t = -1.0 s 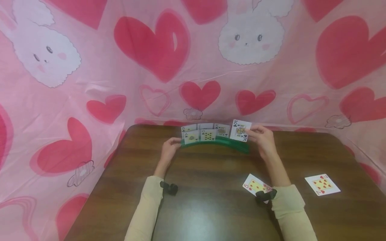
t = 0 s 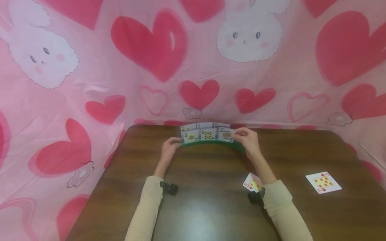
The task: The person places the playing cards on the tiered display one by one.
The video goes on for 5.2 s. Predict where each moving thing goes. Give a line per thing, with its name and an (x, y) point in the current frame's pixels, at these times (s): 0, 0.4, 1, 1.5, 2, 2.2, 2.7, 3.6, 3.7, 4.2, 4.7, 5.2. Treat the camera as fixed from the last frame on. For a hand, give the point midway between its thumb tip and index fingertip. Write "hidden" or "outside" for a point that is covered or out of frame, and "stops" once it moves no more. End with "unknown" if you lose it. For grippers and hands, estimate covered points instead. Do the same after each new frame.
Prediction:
five of diamonds playing card: (255, 185) (255, 185) (255, 185) (255, 185) (255, 185) (255, 185) (255, 185) (255, 185) (255, 185) (262, 174) (264, 166) (269, 144)
right hand: (234, 134) (233, 135) (232, 136) (232, 136) (232, 135) (232, 135) (235, 133) (254, 161) (254, 168) (261, 170) (266, 164) (273, 140)

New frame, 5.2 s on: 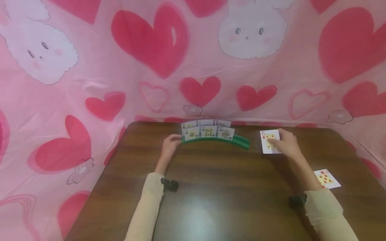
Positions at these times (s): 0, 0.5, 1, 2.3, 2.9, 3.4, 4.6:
five of diamonds playing card: (271, 141) (268, 134) (262, 132) (252, 123) (248, 126) (244, 128) (242, 130)
right hand: (274, 138) (272, 130) (266, 126) (257, 119) (252, 123) (248, 125) (244, 128)

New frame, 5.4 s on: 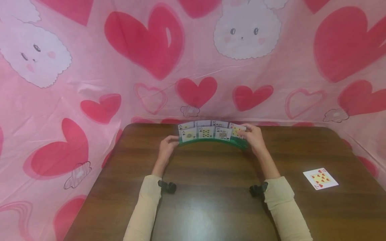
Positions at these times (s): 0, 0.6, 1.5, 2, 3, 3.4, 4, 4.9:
seven of hearts playing card: (320, 179) (320, 179) (320, 178) (305, 163) (298, 134) (290, 133) (279, 129) (264, 128)
right hand: (239, 129) (263, 132) (321, 169) (310, 158) (305, 131) (297, 128) (285, 125) (271, 123)

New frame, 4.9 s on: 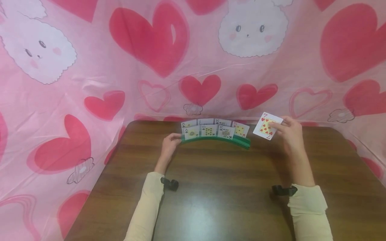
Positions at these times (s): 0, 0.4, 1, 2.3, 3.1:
seven of hearts playing card: (268, 126) (262, 127) (252, 131) (246, 137) (246, 137)
right hand: (274, 122) (268, 123) (258, 128) (254, 134) (254, 133)

